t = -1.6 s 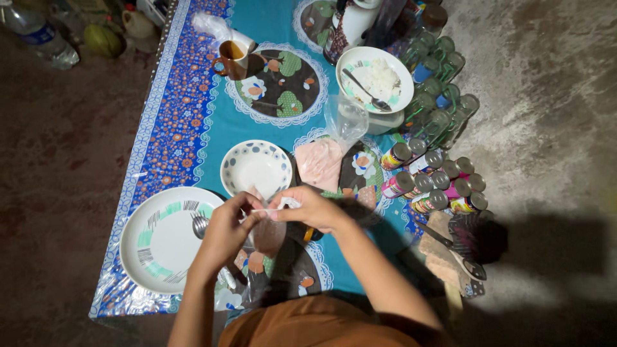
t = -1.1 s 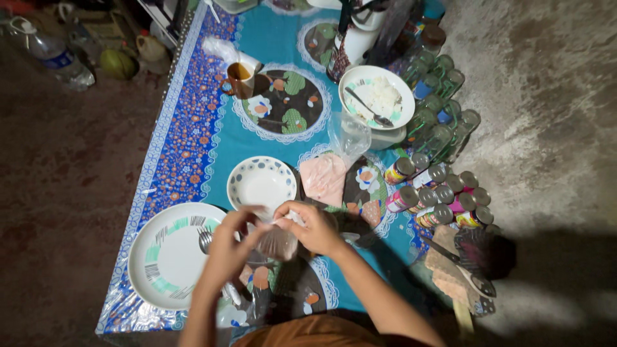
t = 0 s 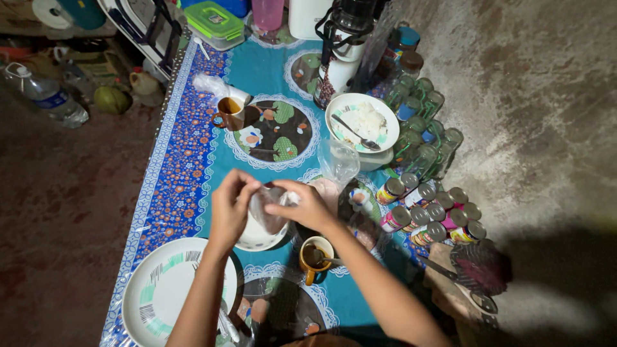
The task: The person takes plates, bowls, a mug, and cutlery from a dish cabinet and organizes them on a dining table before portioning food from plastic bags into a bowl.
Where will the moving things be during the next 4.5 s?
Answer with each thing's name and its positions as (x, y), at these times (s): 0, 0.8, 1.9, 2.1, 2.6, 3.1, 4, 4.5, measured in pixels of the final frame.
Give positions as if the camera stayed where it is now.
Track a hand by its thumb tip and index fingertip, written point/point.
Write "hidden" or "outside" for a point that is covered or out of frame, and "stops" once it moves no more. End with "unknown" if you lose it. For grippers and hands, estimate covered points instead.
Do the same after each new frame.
small plastic bag of pink food: (269, 209) (294, 197) (291, 207) (292, 208) (289, 210) (276, 226) (268, 259) (270, 244)
left hand: (256, 185)/(253, 187) (251, 218)/(254, 209) (265, 250)/(262, 223) (266, 253)/(261, 229) (257, 272)/(243, 241) (255, 274)/(249, 257) (243, 247)/(250, 240) (255, 220)/(255, 219)
right hand: (274, 209)/(274, 188) (297, 177)/(292, 179) (294, 190)/(290, 193) (295, 190)/(292, 192) (290, 192)/(289, 194) (274, 209)/(272, 210) (258, 241)/(258, 239) (262, 222)/(267, 223)

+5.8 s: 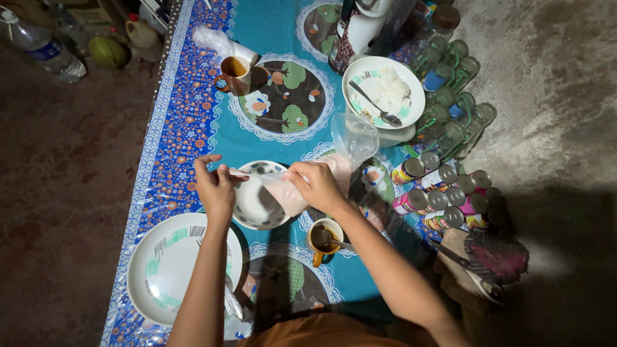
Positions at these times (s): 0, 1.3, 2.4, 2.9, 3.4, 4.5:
left hand: (224, 164)/(219, 158) (270, 209)/(268, 206) (267, 205)/(267, 207) (267, 204)/(267, 208) (262, 203)/(263, 209) (261, 185)/(259, 171)
right hand: (286, 176)/(290, 177) (274, 183)/(281, 185) (264, 185)/(270, 180) (268, 183)/(267, 180) (261, 191)/(266, 179) (270, 181)/(261, 148)

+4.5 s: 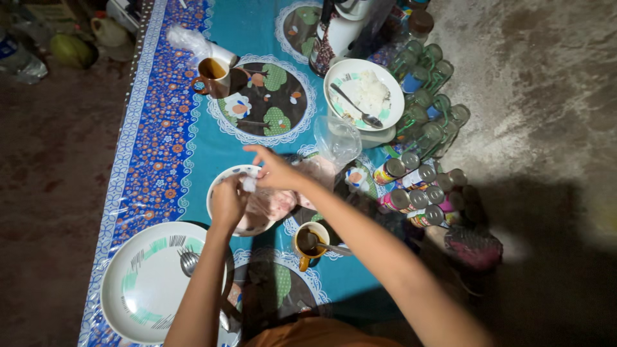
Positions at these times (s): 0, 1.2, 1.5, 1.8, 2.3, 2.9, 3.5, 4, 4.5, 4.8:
small plastic bag of pink food: (270, 198) (264, 200) (265, 200) (262, 201) (257, 197) (249, 202) (253, 201) stops
left hand: (248, 189)/(247, 175) (231, 191)/(229, 189) (229, 190)/(229, 189) (228, 192)/(226, 191) (225, 197)/(222, 196) (223, 202)/(226, 199) (265, 204)/(241, 195) (257, 194)/(250, 190) (254, 195)/(247, 190) (251, 194)/(245, 190)
right hand: (258, 185)/(248, 152) (301, 198)/(299, 192) (299, 192)/(297, 193) (295, 195)/(297, 194) (285, 180)/(286, 185) (269, 185)/(267, 185) (259, 185)/(263, 184) (259, 190)/(264, 187) (254, 186)/(267, 187) (266, 205)/(263, 189)

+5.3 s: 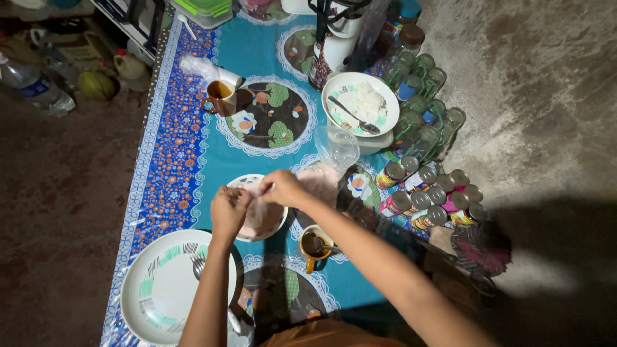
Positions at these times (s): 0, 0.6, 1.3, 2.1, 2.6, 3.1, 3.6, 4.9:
small plastic bag of pink food: (255, 207) (255, 203) (252, 188) (251, 186) (258, 180) (272, 170) (298, 161) (338, 150)
left hand: (249, 193)/(246, 192) (245, 192)/(240, 190) (231, 186)/(230, 176) (241, 188)/(232, 175) (221, 161)/(220, 158) (209, 171)/(211, 171) (234, 165)/(234, 163) (331, 139)/(329, 141)
right hand: (260, 201)/(262, 191) (259, 189)/(259, 183) (271, 171)/(262, 165) (264, 175)/(257, 168) (262, 171)/(263, 163) (281, 162)/(282, 155) (316, 155)/(314, 143) (349, 139)/(352, 133)

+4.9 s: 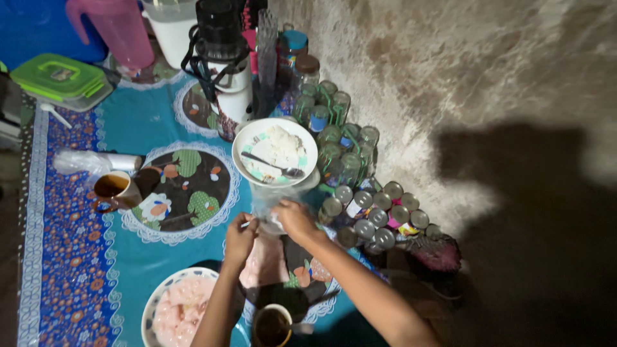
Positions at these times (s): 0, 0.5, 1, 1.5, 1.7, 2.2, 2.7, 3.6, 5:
small plastic bag of pink food: (273, 216) (281, 228) (296, 219) (287, 242) (299, 248) stops
clear plastic container: (273, 209) (275, 222) (295, 214) (285, 241) (298, 247) stops
left hand: (256, 220)/(255, 223) (253, 228)/(254, 230) (267, 220)/(269, 222) (232, 263)/(237, 247) (174, 304)/(178, 284) outside outside outside outside
right hand: (275, 212)/(276, 206) (293, 213)/(298, 214) (321, 203)/(317, 204) (283, 256)/(289, 222) (280, 267)/(280, 242) outside outside outside outside

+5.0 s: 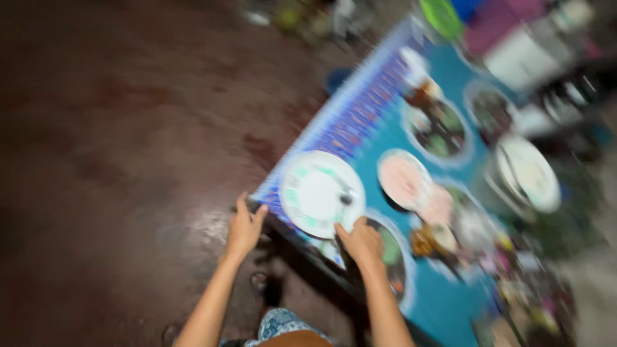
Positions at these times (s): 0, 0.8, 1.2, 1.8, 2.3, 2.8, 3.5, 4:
left hand: (264, 206)/(244, 192) outside unknown
right hand: (335, 223)/(357, 223) outside unknown

